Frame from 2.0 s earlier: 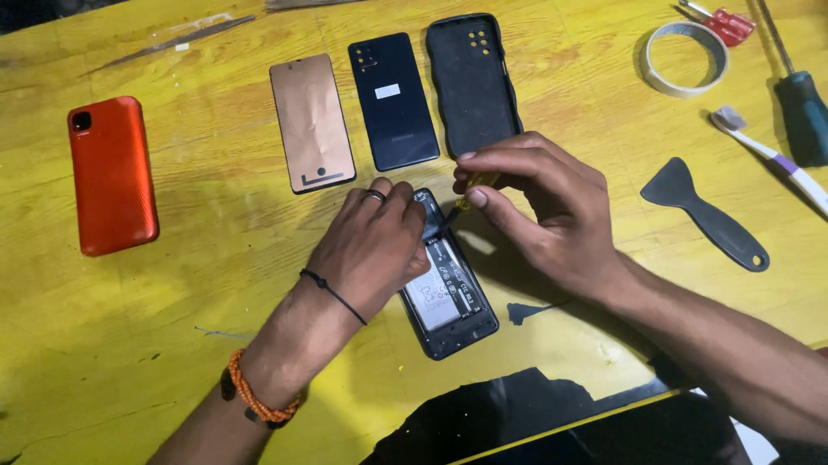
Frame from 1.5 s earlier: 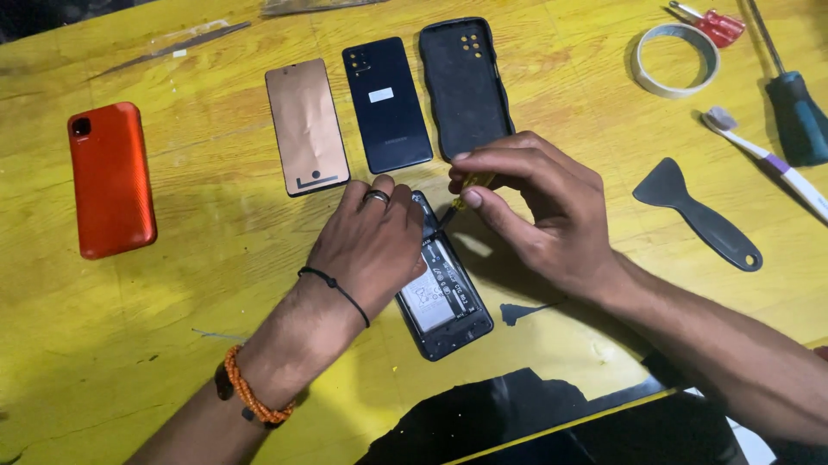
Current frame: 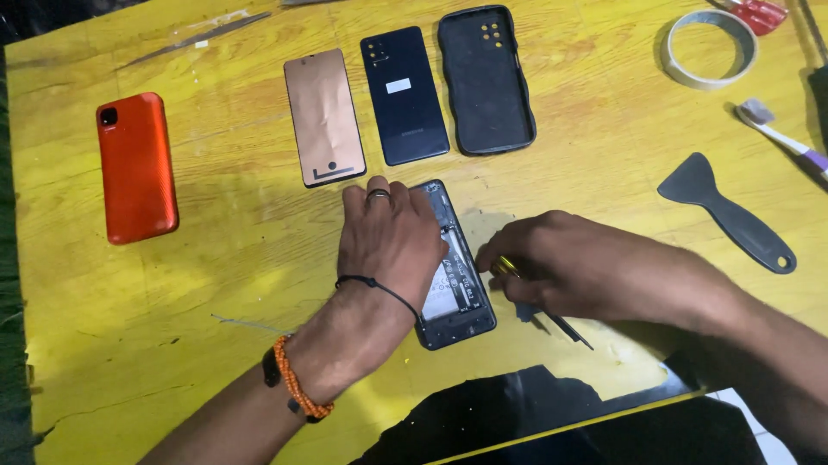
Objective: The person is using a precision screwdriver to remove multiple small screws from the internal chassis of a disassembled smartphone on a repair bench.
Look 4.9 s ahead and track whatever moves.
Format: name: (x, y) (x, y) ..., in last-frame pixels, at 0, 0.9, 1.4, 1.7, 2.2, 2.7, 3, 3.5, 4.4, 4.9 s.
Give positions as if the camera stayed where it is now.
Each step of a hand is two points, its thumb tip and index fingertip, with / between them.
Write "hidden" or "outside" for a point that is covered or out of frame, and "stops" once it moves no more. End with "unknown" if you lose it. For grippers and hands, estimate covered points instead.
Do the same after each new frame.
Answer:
left hand: (437, 238)/(411, 211) (427, 228)/(408, 212) (416, 229)/(419, 226) (406, 236)/(404, 246) (426, 238)/(417, 213) (434, 238)/(409, 212) (426, 234)/(407, 222) (427, 231)/(404, 208) (395, 229)/(407, 214) (421, 232)/(410, 218)
right hand: (500, 287)/(479, 277) (494, 285)/(476, 281) (489, 283)/(474, 281) (494, 283)/(479, 281) (493, 286)/(483, 288) (502, 286)/(483, 286) (504, 287)/(485, 292) (497, 286)/(485, 293) (504, 285)/(487, 294) (499, 284)/(481, 290)

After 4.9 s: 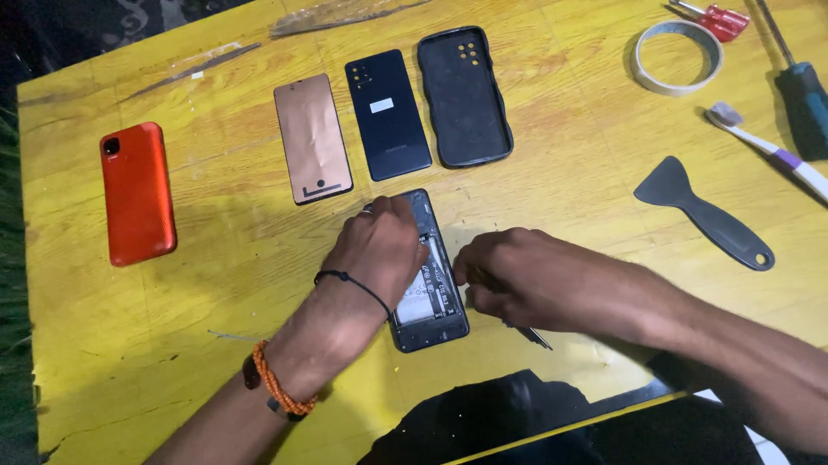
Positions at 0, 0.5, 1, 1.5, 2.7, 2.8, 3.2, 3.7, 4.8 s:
yellow-handled precision screwdriver: (506, 306) (505, 307) (503, 307) (501, 308) (559, 221) (558, 221) (553, 218) (539, 218) (466, 298)
left hand: (409, 242)/(398, 229) (412, 238)/(389, 227) (397, 245)/(390, 233) (410, 245)/(399, 234) (466, 213)/(461, 221) (466, 214)/(460, 221) (476, 216)/(460, 225) (469, 221)/(460, 219) (375, 309)/(377, 286)
right hand: (482, 289)/(466, 297) (471, 302)/(476, 297) (469, 298)/(475, 298) (467, 298)/(474, 298) (539, 189)/(510, 177) (538, 188)/(509, 177) (538, 188)/(506, 173) (528, 192)/(497, 173) (485, 312)/(466, 277)

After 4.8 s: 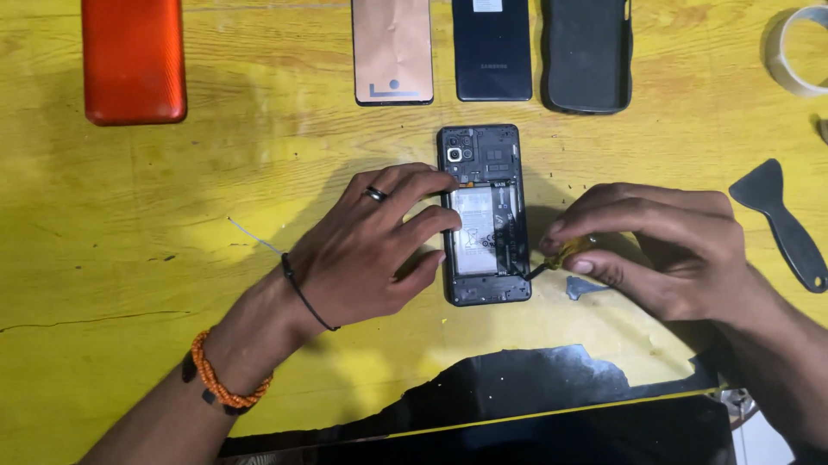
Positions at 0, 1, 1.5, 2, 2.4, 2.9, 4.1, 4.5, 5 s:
open smartphone chassis with exposed battery: (484, 214) (484, 212) (484, 211) (488, 212) (505, 218) (492, 212) stops
left hand: (436, 249)/(450, 223) (464, 319)/(453, 224) (461, 316)/(454, 223) (473, 301)/(454, 222) (547, 254)/(554, 224) (557, 273)/(568, 255) (557, 287)/(567, 249) (554, 277)/(564, 248) (560, 281)/(561, 261)
right hand: (575, 278)/(567, 236) (559, 300)/(583, 254) (573, 282)/(570, 254) (590, 269)/(561, 262) (577, 275)/(570, 245) (588, 269)/(574, 258) (576, 288)/(569, 247) (603, 267)/(572, 240) (596, 270)/(566, 256)

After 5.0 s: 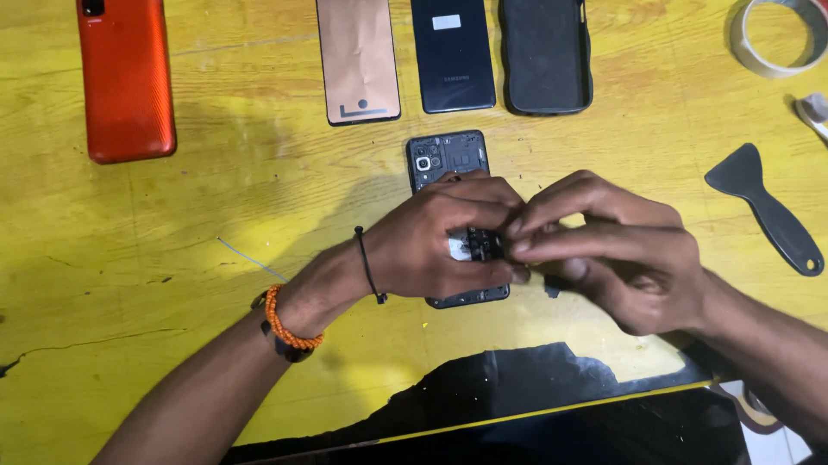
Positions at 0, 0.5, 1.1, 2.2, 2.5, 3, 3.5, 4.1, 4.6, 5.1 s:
yellow-handled precision screwdriver: (520, 254) (523, 254) (519, 258) (529, 253) (464, 270) (448, 267) (437, 273) (428, 274) hidden hidden
left hand: (524, 280)/(526, 261) (519, 292)/(526, 256) (519, 289)/(529, 252) (502, 244)/(528, 208) (444, 247)/(462, 219) (426, 265)/(437, 252) (426, 271)/(438, 253) stops
right hand: (555, 268)/(525, 256) (539, 295)/(533, 265) (533, 282)/(534, 250) (548, 268)/(553, 241) (482, 281)/(474, 256) (467, 277)/(456, 251) (451, 285)/(440, 258) (460, 286)/(433, 276) (436, 315)/(423, 293) (439, 304)/(415, 287)

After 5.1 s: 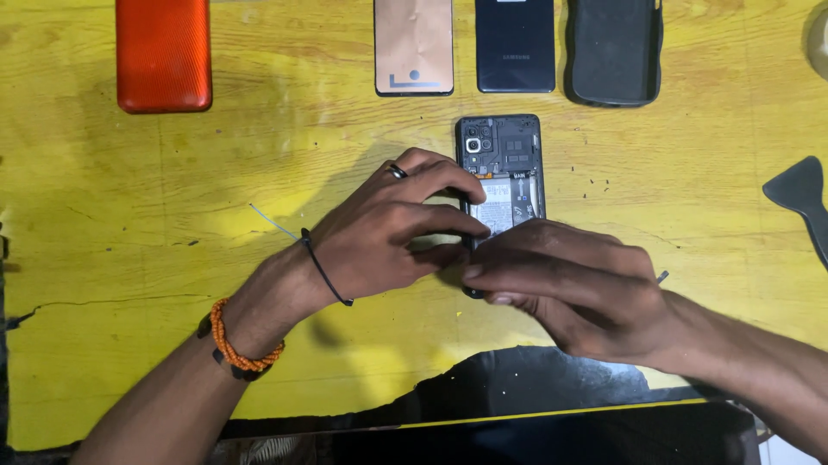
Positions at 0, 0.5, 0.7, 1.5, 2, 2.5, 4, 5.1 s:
open smartphone chassis with exposed battery: (502, 205) (502, 205) (501, 205) (514, 201) (512, 207) (539, 145) (536, 190) (509, 198)
left hand: (474, 257)/(480, 242) (452, 246)/(479, 238) (470, 250)/(474, 240) (493, 281)/(491, 268) (508, 315)/(487, 292) (519, 238)/(507, 223) (528, 284)/(517, 270) (496, 270)/(493, 255)
right hand: (494, 292)/(472, 271) (527, 254)/(478, 282) (514, 281)/(486, 272) (511, 302)/(504, 289) (512, 347)/(507, 334) (520, 268)/(513, 260) (523, 300)/(524, 281) (506, 280)/(498, 273)

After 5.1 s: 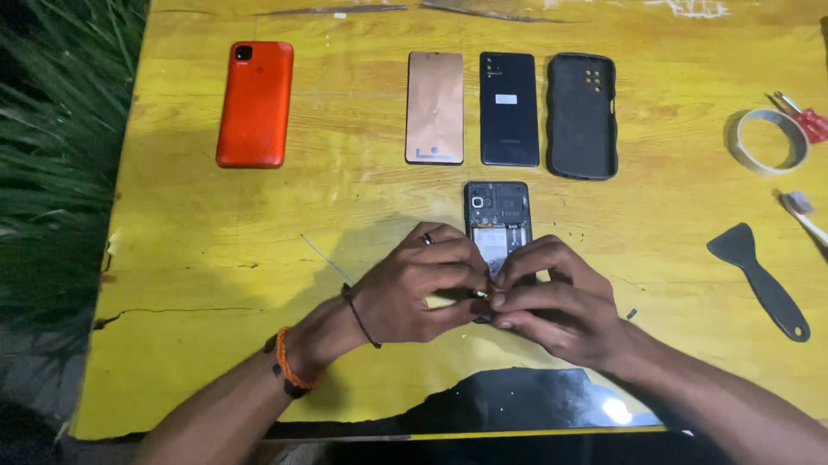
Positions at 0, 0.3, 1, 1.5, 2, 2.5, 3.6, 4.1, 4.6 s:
left hand: (490, 307)/(488, 295) (490, 306)/(484, 301) (491, 309)/(482, 297) (482, 307)/(483, 300) (495, 320)/(480, 291) (464, 287)/(485, 271) (451, 290)/(465, 287) (452, 287)/(471, 286) (461, 293)/(468, 293)
right hand: (497, 312)/(490, 304) (501, 305)/(491, 294) (493, 322)/(486, 296) (496, 317)/(483, 295) (487, 327)/(484, 292) (498, 305)/(499, 278) (500, 307)/(493, 283) (510, 304)/(507, 284) (494, 321)/(488, 306)

